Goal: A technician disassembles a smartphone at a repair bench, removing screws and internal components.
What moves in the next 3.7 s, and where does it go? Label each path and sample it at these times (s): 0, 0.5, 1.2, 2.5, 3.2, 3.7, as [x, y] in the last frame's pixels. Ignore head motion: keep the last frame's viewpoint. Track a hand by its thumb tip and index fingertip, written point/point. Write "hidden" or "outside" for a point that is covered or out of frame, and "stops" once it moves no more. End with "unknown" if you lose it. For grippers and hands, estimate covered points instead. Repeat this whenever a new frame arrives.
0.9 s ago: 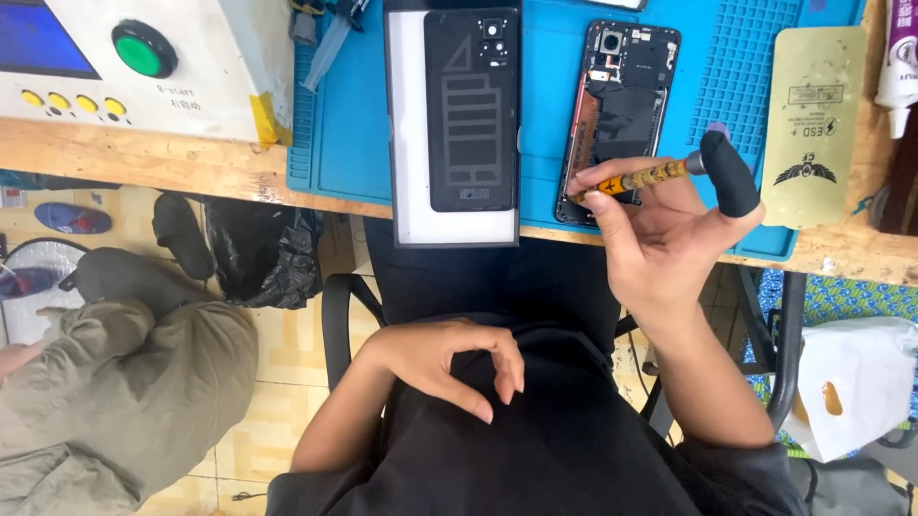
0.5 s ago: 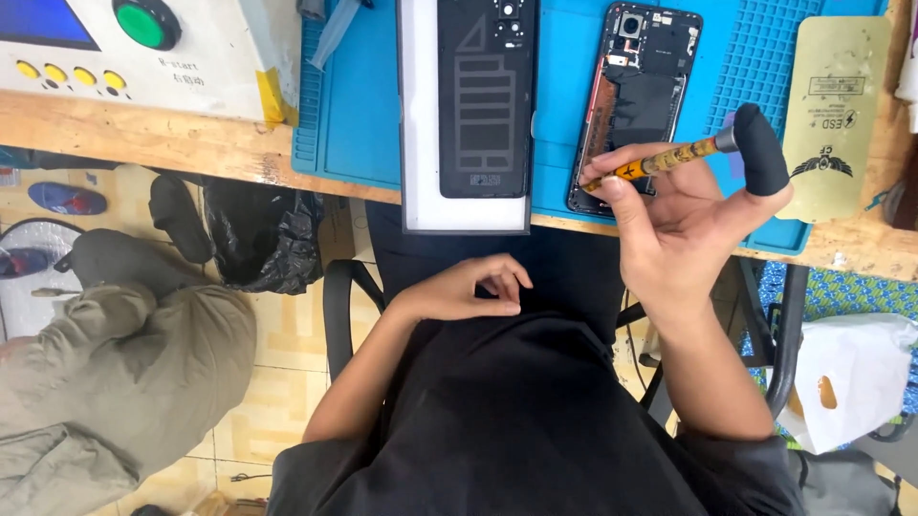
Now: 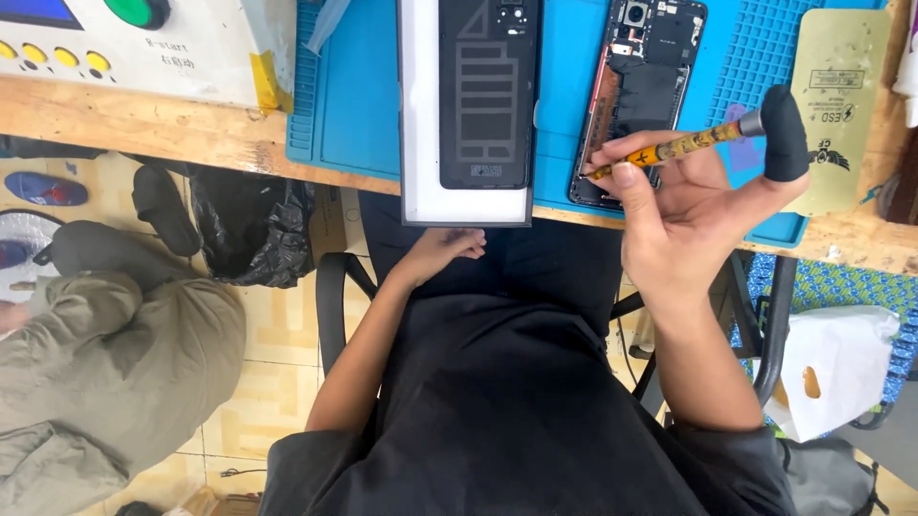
yellow precision screwdriver: [671, 148] [671, 148] [665, 149] [656, 163] [612, 174] [611, 180]
left hand: [481, 234]/[484, 244] [478, 231]/[486, 241] [476, 231]/[485, 243] [477, 231]/[485, 243] [632, 443]/[669, 449] [454, 240]/[485, 217]
right hand: [624, 154]/[760, 108] [623, 154]/[763, 106] [618, 154]/[752, 106] [609, 165]/[719, 143] [593, 186]/[655, 156] [578, 187]/[611, 158]

